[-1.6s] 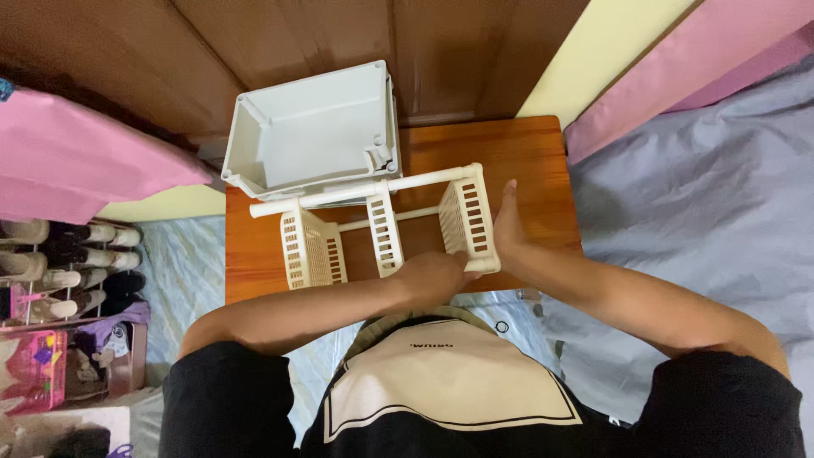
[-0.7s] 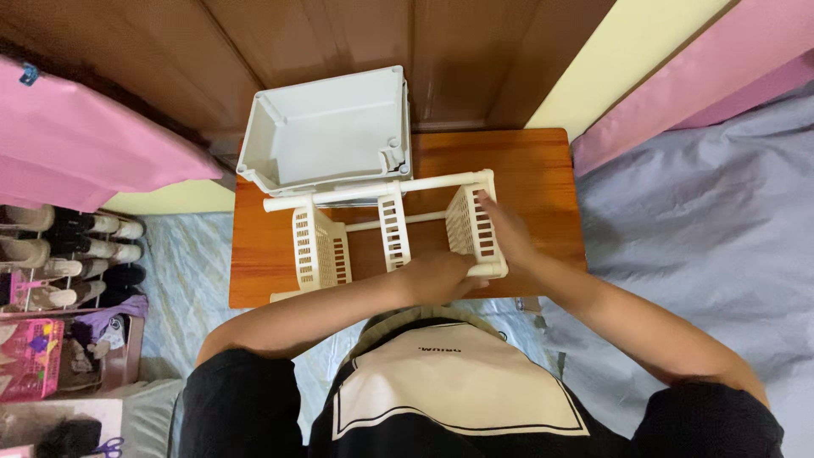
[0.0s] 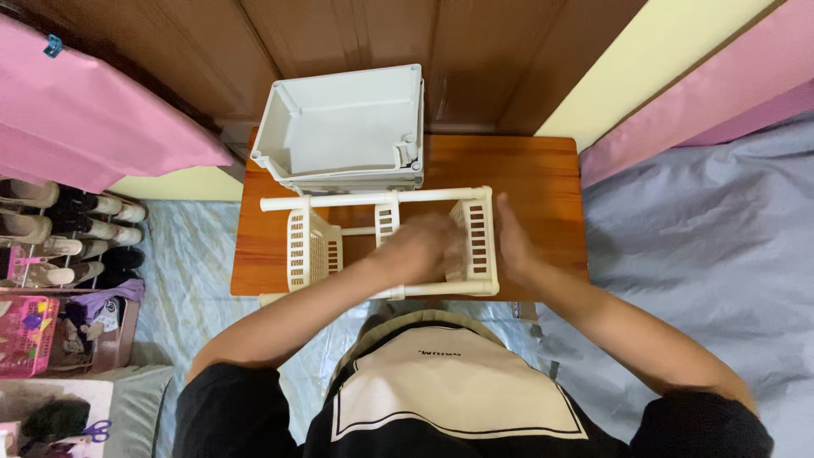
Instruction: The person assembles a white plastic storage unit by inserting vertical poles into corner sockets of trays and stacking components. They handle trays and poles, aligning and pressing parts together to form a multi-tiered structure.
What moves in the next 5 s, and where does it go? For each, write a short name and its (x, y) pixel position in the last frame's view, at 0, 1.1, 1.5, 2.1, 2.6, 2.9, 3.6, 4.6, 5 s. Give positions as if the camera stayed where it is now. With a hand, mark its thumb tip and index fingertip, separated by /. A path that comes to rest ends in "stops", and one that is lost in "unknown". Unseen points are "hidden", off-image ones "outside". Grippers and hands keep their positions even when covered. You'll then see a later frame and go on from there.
left hand: (464, 262)/(461, 238) (464, 202)/(444, 202) (454, 208)/(449, 196) (469, 206)/(456, 196) (473, 204)/(457, 200) (473, 204)/(460, 205) (461, 218)/(455, 188) (389, 245)/(353, 208) (355, 242)/(325, 201)
right hand: (502, 195)/(465, 208) (508, 138)/(461, 153) (506, 139)/(461, 159) (512, 136)/(464, 149) (510, 136)/(460, 145) (508, 138)/(457, 148) (507, 150)/(471, 162) (501, 225)/(489, 234) (497, 229)/(487, 233)

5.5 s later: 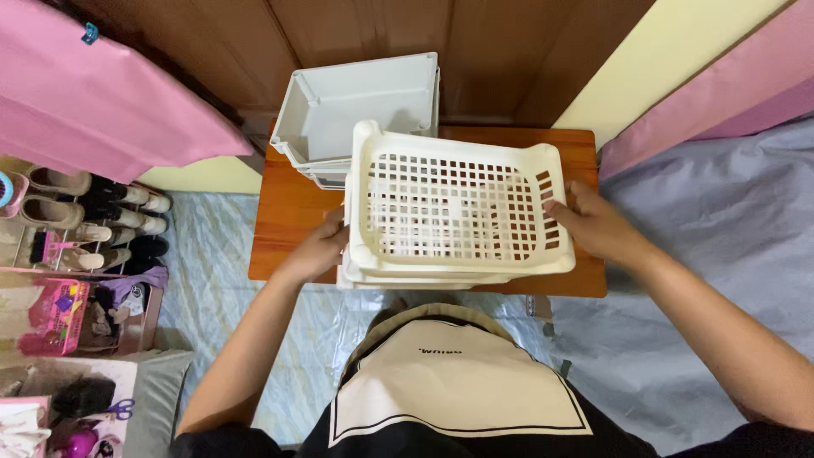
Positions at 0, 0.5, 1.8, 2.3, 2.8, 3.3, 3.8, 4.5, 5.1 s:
cream three-tier lattice rack: (452, 214) (438, 223) (451, 212) (469, 184) (532, 195) (585, 184) (562, 130) (554, 122) (567, 117)
left hand: (353, 228)/(358, 209) (363, 214)/(383, 218) (334, 157)/(368, 160) (344, 93)/(380, 105) (417, 94)/(449, 112) (489, 89)/(511, 109) (470, 78)/(489, 89) (463, 73)/(481, 80) (486, 66)/(504, 73)
right hand: (547, 205)/(547, 201) (528, 209)/(529, 205) (568, 156)/(535, 165) (600, 98)/(564, 105) (675, 121)/(637, 127) (726, 136)/(684, 137) (674, 94)/(646, 93) (659, 78)/(632, 80) (674, 71)/(647, 74)

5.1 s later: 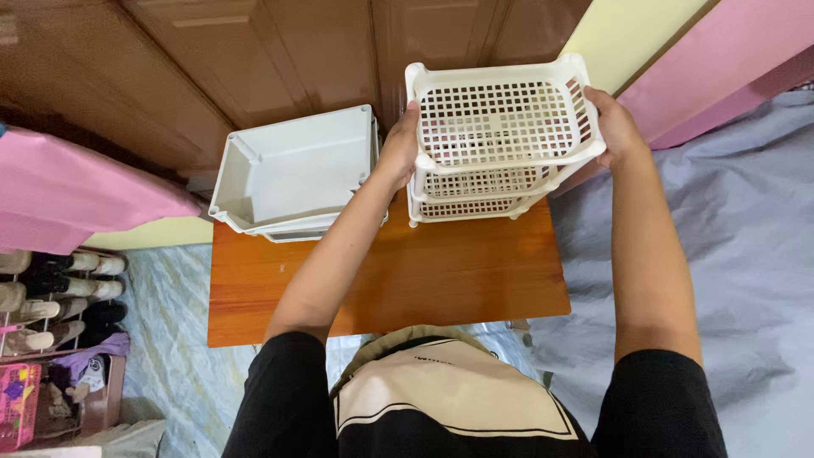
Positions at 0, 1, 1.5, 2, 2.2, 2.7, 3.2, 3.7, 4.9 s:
light grey plastic tray: (298, 169) (298, 169) (298, 169) (298, 169) (316, 159) (312, 161) (296, 162) (270, 226) (386, 280)
left hand: (412, 105)/(434, 108) (384, 248)/(387, 229) (295, 267)/(304, 259) (232, 200)/(227, 192) (255, 168)/(245, 165) (267, 161)/(269, 168) (250, 155)/(255, 159) (237, 244)/(229, 221) (338, 293)/(333, 279)
right hand: (588, 89)/(566, 94) (545, 230)/(556, 210) (455, 244)/(448, 237) (407, 162)/(413, 138) (400, 141)/(413, 120) (381, 132)/(377, 126) (375, 127)/(375, 117) (409, 210)/(418, 173) (450, 274)/(451, 261)

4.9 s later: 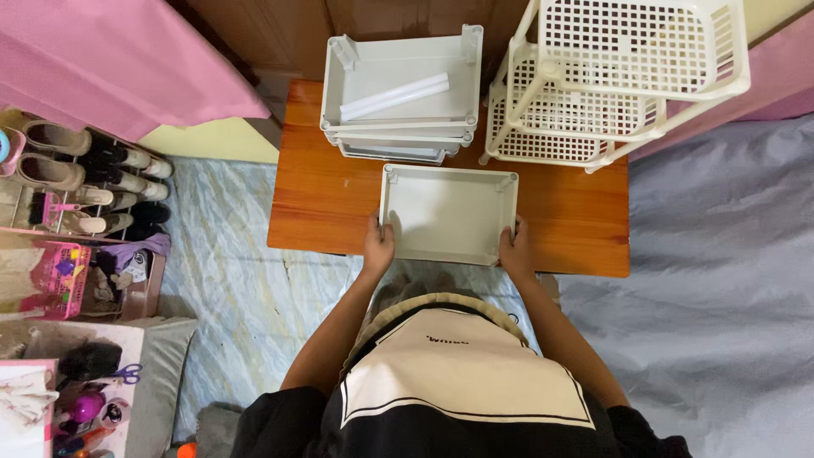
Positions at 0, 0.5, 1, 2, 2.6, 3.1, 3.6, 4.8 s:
white plastic pole: (393, 93) (393, 93) (393, 93) (403, 98) (401, 101) (400, 102) (432, 156) (400, 177)
white plastic pole: (396, 102) (396, 102) (396, 102) (407, 106) (404, 110) (402, 113) (437, 175) (523, 193)
left hand: (388, 222)/(385, 207) (385, 218)/(383, 204) (372, 210)/(361, 197) (374, 127)/(373, 94) (375, 126)/(373, 109) (368, 126)/(367, 113) (405, 206)/(408, 201) (403, 198)/(415, 215)
right hand: (505, 223)/(508, 211) (503, 222)/(508, 210) (510, 214)/(526, 192) (437, 105)/(431, 80) (436, 109)/(434, 88) (439, 105)/(444, 93) (484, 132)/(486, 122) (540, 174)/(525, 168)

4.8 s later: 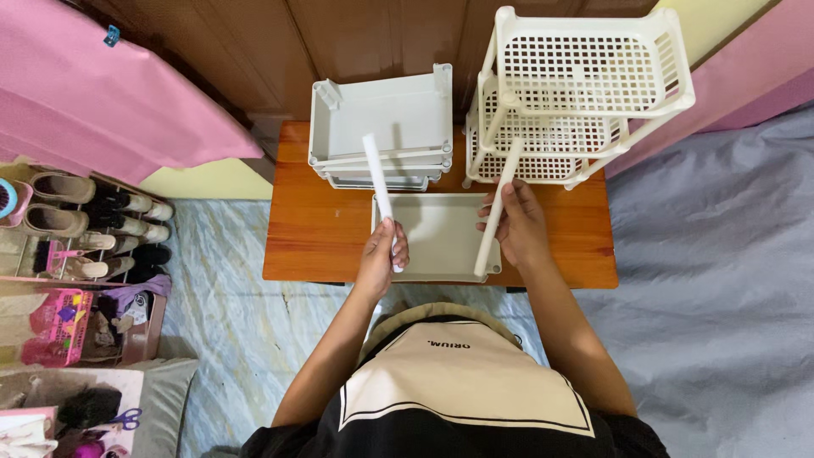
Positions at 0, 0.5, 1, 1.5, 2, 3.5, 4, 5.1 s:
white plastic pole: (383, 201) (329, 225) (323, 191) (338, 186) (340, 192) (355, 196) (355, 187) (359, 194)
white plastic pole: (499, 207) (523, 196) (520, 226) (530, 239) (502, 240) (503, 259) stops
left hand: (386, 220)/(399, 236) (351, 223)/(351, 240) (347, 177)/(349, 192) (357, 170)/(357, 188) (358, 177)/(360, 192) (359, 170)/(364, 192) (367, 167)/(363, 185) (356, 169)/(366, 183)
right hand: (510, 188)/(497, 184) (517, 177)/(515, 191) (511, 207)/(512, 225) (524, 217)/(524, 237) (486, 244)/(501, 247) (489, 253)/(501, 225) stops

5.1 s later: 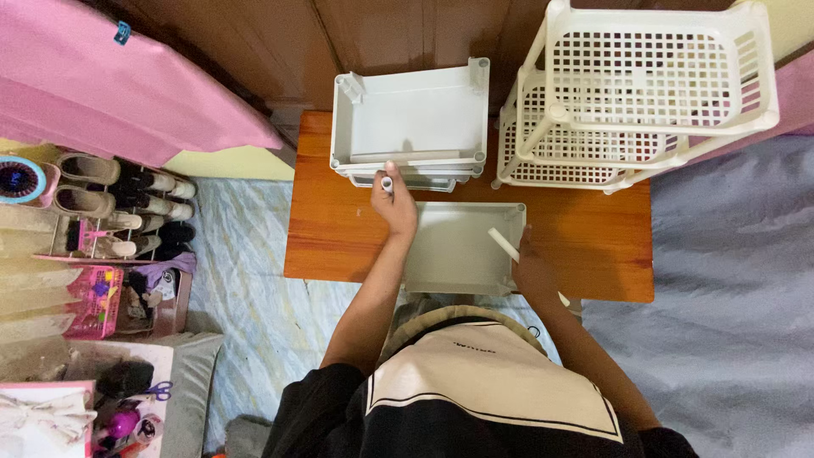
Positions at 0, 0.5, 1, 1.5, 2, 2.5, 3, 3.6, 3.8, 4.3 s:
white plastic pole: (528, 266) (527, 264) (551, 230) (563, 189) (553, 187) stops
left hand: (390, 165)/(399, 180) (403, 161)/(398, 181) (403, 159)/(396, 183) (405, 159)/(398, 182) (412, 169)/(398, 170) (399, 237)/(388, 232) stops
right hand: (514, 256)/(532, 225) (514, 255)/(532, 226) (535, 216)/(546, 223) (556, 167)/(549, 194) (548, 161)/(545, 192) (534, 168)/(534, 193) (537, 160)/(531, 189) (515, 181)/(531, 200) (528, 166)/(530, 193) (520, 182)/(528, 196)

